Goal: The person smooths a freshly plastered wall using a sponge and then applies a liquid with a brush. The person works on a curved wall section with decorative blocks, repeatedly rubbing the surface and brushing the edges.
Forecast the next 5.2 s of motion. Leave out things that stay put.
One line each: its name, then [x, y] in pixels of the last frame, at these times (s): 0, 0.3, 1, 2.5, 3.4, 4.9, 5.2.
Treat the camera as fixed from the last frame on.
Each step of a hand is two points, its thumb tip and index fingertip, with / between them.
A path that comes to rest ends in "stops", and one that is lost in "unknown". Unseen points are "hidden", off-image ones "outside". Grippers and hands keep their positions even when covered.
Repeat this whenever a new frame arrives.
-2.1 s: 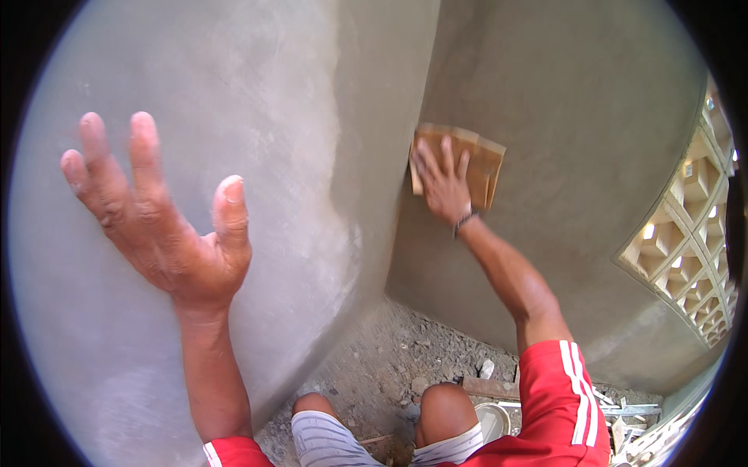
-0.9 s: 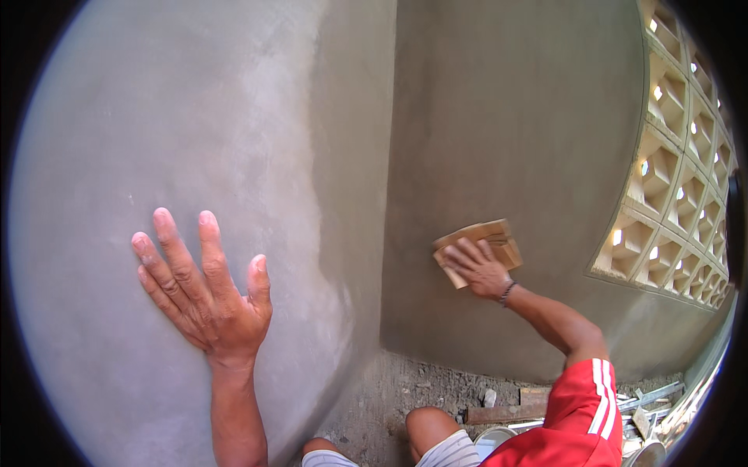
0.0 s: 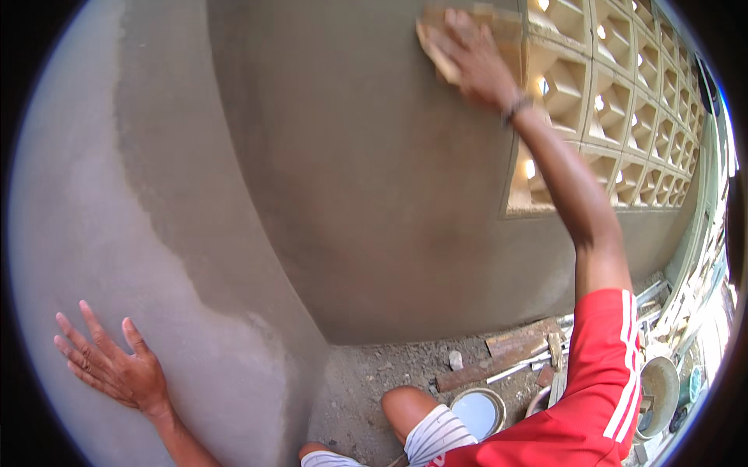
folded brown paper pad: [473, 44] [483, 71] [456, 110] outside hidden hidden hidden
steel trowel with wooden handle: hidden hidden hidden hidden hidden [620, 403] [602, 411]
right hand: [452, 73]/[427, 38] [443, 80]/[440, 42] [412, 122]/[414, 89] [284, 3]/outside unknown

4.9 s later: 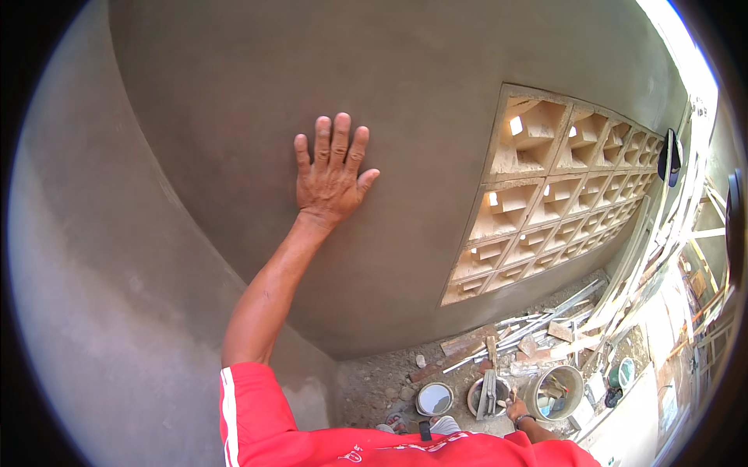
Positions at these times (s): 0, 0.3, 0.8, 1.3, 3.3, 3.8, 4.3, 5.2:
steel trowel with wooden handle: [512, 404] [502, 406] [501, 403] [503, 416] [497, 454] [491, 450] [491, 454] [497, 454]
left hand: [374, 170]/[358, 126] [379, 220]/[388, 184] [350, 202]/[343, 162] [296, 68]/[252, 31] unknown
right hand: [503, 401]/[508, 396] [494, 395]/[498, 393] [497, 395]/[500, 393] [500, 404]/[503, 404] [507, 439]/[506, 445] [500, 432]/[498, 436] [501, 436]/[501, 441] [507, 439]/[510, 447]

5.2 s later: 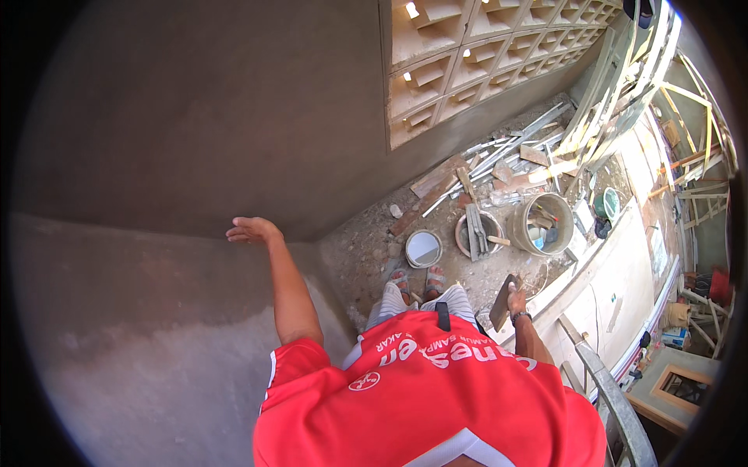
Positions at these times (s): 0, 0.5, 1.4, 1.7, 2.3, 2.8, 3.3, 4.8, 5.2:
steel trowel with wooden handle: [504, 301] [501, 326] [490, 335] [509, 309] [521, 308] [516, 279] [502, 298] stops
left hand: [233, 219]/[226, 234] [253, 224]/[267, 223] [341, 271]/[335, 271] [359, 258]/[353, 257] [386, 268]/[377, 267] [373, 286]/[366, 288] [388, 232]/[376, 204] [358, 99]/[373, 59] [405, 187]/[414, 154]
right hand: [509, 283]/[515, 290] [507, 309]/[512, 315] [495, 327]/[499, 328] [515, 304]/[516, 301] [528, 301]/[529, 298] [523, 271]/[527, 269] [507, 289]/[512, 288] [513, 290]/[516, 289] [514, 290]/[517, 289]

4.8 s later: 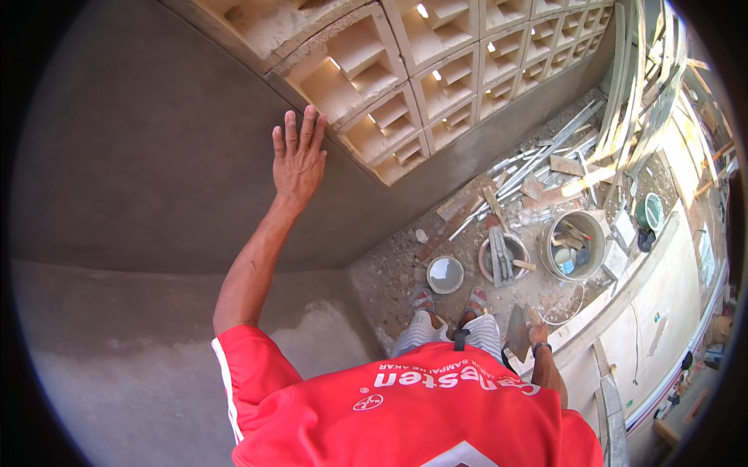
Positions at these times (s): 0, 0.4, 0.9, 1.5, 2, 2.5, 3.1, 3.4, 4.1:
steel trowel with wooden handle: [519, 332] [520, 331] [524, 331] [528, 312] [524, 332] [514, 329] [514, 340] [519, 342] [535, 303]
left hand: [324, 155]/[323, 117] [388, 229]/[392, 196] [385, 312]/[374, 303] [383, 312]/[378, 308] [377, 317]/[373, 315] [371, 313]/[365, 308] [369, 304]/[364, 300] [371, 311]/[366, 306] [465, 274]/[468, 261]
right hand: [527, 322]/[532, 320] [528, 322]/[533, 320] [532, 323]/[537, 320] [533, 305]/[535, 303] [532, 324]/[535, 322] [521, 321]/[525, 320] [521, 333]/[524, 332] [524, 337]/[527, 336] [543, 295]/[544, 297]

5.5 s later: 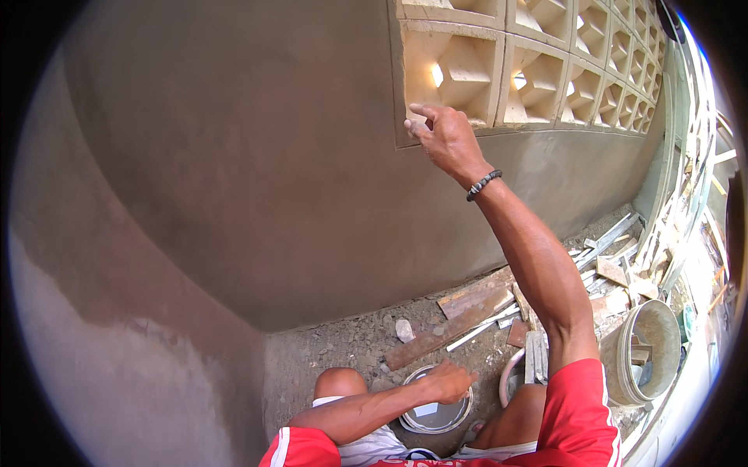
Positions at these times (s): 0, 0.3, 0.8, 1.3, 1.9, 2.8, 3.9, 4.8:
right hand: [410, 123]/[415, 109] [409, 125]/[413, 124] [415, 128]/[419, 131] [414, 133]/[415, 128] [416, 137]/[417, 115] [397, 161]/[406, 123] [397, 23]/outside outside

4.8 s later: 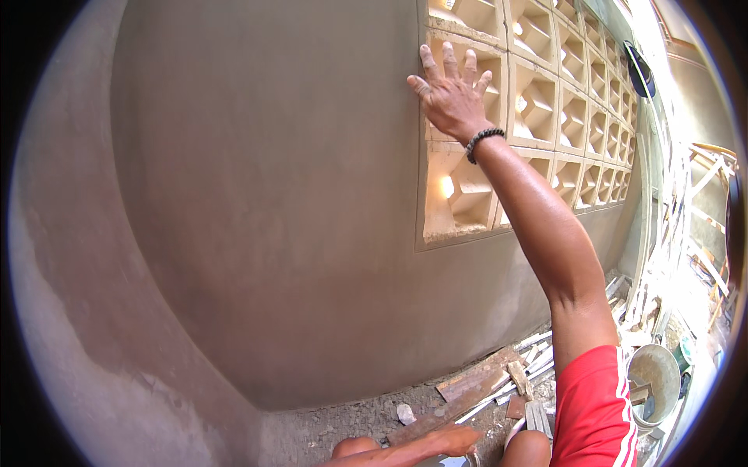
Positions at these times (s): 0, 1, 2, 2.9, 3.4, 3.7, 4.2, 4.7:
paintbrush with yellow bristles: hidden hidden [637, 373] [637, 373] [629, 382] [654, 363] [665, 378] [654, 401]
left hand: [473, 451]/[479, 436] [460, 466]/[466, 453] [440, 436]/[444, 418] [427, 428]/[429, 414] [426, 439]/[424, 423] [428, 439]/[426, 423] [446, 437]/[447, 421] [461, 442]/[461, 426]
right hand: [409, 80]/[425, 48] [528, 318]/[524, 307] [637, 406]/[634, 404] [640, 366]/[637, 364] [632, 391]/[632, 391] [660, 373]/[658, 373] [674, 389]/[675, 386] [679, 391]/[676, 397]

